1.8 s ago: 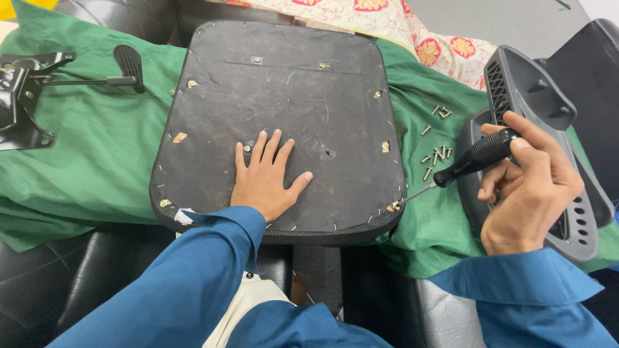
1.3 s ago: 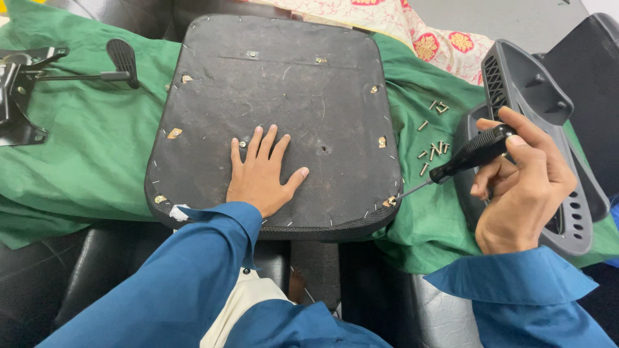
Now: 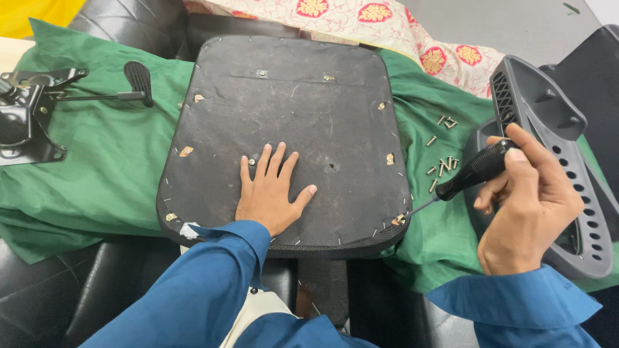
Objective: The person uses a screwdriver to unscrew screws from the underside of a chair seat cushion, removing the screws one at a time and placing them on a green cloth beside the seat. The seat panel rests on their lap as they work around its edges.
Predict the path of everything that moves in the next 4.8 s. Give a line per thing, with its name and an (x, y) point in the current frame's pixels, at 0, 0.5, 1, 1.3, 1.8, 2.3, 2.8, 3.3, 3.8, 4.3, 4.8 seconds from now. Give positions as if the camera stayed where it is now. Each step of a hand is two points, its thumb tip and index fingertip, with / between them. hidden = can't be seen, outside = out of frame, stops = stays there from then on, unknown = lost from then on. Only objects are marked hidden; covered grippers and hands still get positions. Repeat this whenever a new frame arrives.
right hand: (514, 157)/(512, 135) (516, 153)/(511, 140) (499, 148)/(511, 136) (511, 156)/(510, 133) (514, 153)/(510, 133) (514, 155)/(510, 137) (502, 146)/(508, 135) (492, 152)/(505, 139) (500, 146)/(510, 135) (510, 154)/(516, 136) (520, 159)/(519, 137)

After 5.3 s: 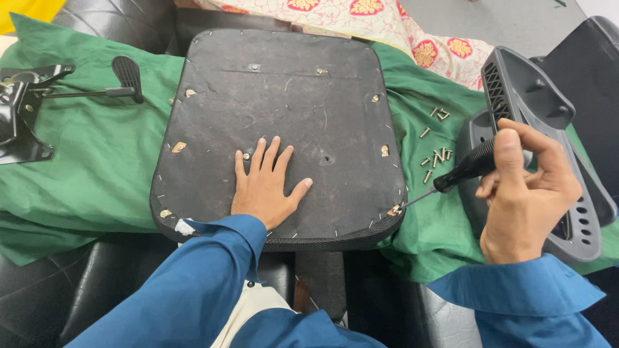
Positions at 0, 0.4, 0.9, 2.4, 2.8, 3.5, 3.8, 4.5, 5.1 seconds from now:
right hand: (504, 132)/(505, 124) (518, 144)/(509, 127) (519, 141)/(513, 129) (504, 143)/(514, 128) (505, 141)/(509, 129) (515, 149)/(510, 131) (508, 144)/(507, 121) (503, 143)/(508, 128) (515, 148)/(512, 123)

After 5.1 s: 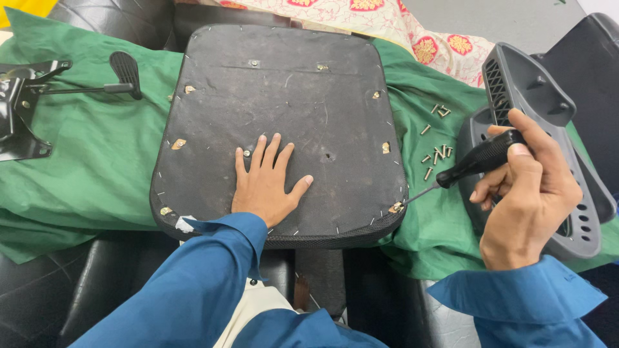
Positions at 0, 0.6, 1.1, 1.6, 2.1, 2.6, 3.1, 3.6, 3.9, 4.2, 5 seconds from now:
right hand: (517, 144)/(514, 119) (509, 136)/(512, 124) (492, 135)/(504, 121) (500, 134)/(505, 111) (514, 141)/(511, 120) (514, 144)/(512, 124) (513, 142)/(514, 123) (515, 136)/(512, 123) (521, 142)/(512, 120) (511, 139)/(519, 117) (512, 139)/(510, 118)

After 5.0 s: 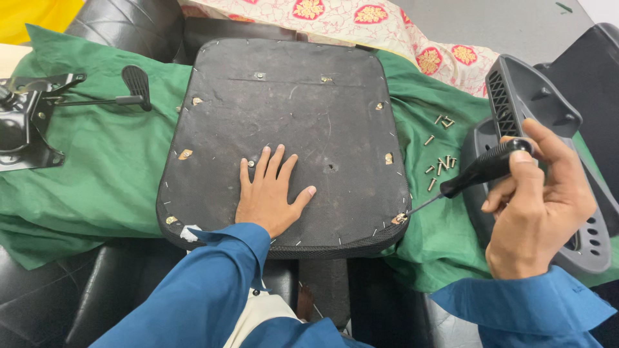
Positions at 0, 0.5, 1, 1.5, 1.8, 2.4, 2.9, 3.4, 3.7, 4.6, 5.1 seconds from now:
black-handled screwdriver: (467, 178) (466, 183) (464, 178) (464, 176) (462, 177) (462, 175) (463, 176) (459, 177) (461, 177) (459, 171) (456, 169)
right hand: (519, 154)/(518, 132) (521, 149)/(518, 139) (507, 141)/(513, 134) (504, 146)/(514, 137) (500, 146)/(508, 139) (508, 143)/(506, 130) (508, 143)/(507, 135) (496, 142)/(505, 136) (501, 134)/(505, 130) (502, 134)/(506, 120) (480, 141)/(490, 116)

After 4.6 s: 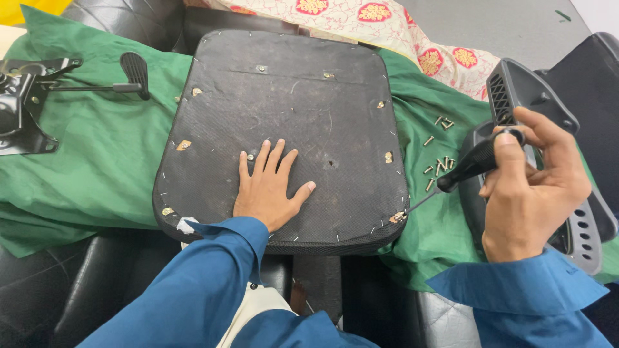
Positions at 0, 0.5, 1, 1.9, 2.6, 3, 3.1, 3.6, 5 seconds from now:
black-handled screwdriver: (461, 171) (459, 169) (399, 140) (360, 175) stops
right hand: (508, 135)/(513, 121) (485, 142)/(496, 117) (402, 161)/(410, 147) (399, 215)/(409, 214) (402, 223)/(398, 214) (400, 220)/(392, 208) (395, 220)/(392, 207) (393, 217)/(396, 204) (395, 218)/(403, 215)

